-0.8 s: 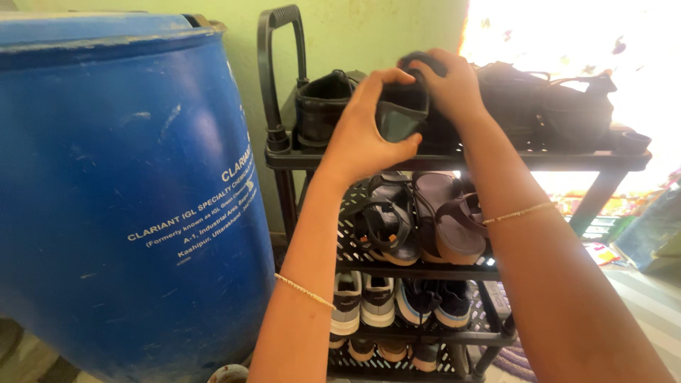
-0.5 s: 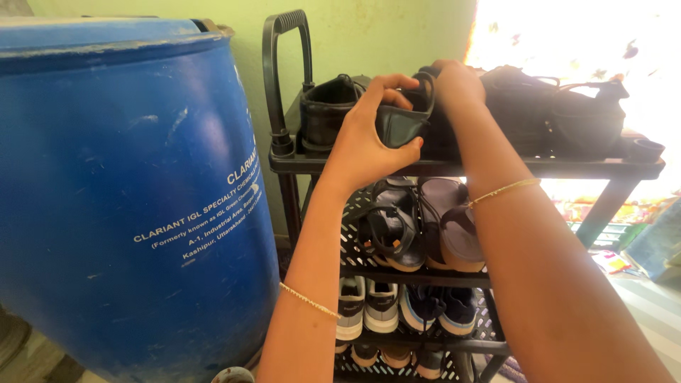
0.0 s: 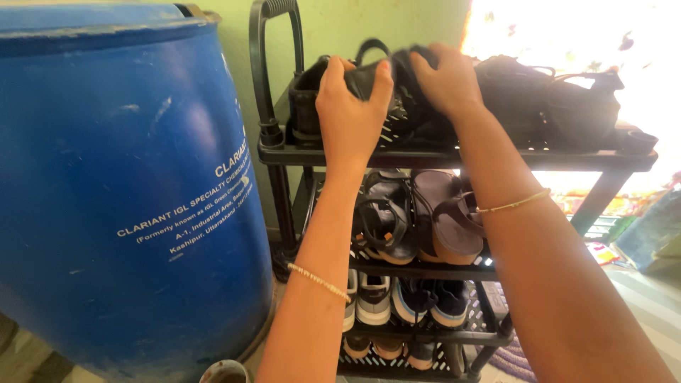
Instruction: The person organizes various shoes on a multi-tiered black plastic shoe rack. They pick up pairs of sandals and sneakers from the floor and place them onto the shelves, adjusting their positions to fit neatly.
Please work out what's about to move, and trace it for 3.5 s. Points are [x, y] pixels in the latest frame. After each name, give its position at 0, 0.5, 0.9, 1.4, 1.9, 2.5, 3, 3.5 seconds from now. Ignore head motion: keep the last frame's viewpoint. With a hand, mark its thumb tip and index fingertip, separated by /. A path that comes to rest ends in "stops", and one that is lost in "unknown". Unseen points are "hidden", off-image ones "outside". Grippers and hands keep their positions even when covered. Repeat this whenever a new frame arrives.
black leather shoe: [372, 85] [383, 90] [380, 93] [383, 96] [376, 94] [358, 91] [389, 98] [390, 104]
dark wiping cloth: [413, 70] [413, 55] [403, 59] [411, 55] [393, 60] [380, 100] [422, 62] [420, 88]
left hand: [386, 66]/[357, 80] [373, 67]/[364, 103] [358, 62]/[366, 88] [347, 69]/[351, 118] [347, 65]/[356, 93] [350, 72]/[371, 85] [370, 71]/[361, 115] [414, 123]/[353, 78]
right hand: [412, 54]/[427, 47] [418, 45]/[425, 39] [410, 52]/[421, 49] [419, 40]/[427, 36] [401, 46]/[411, 50] [375, 102]/[384, 84] [431, 45]/[440, 54] [424, 74]/[438, 80]

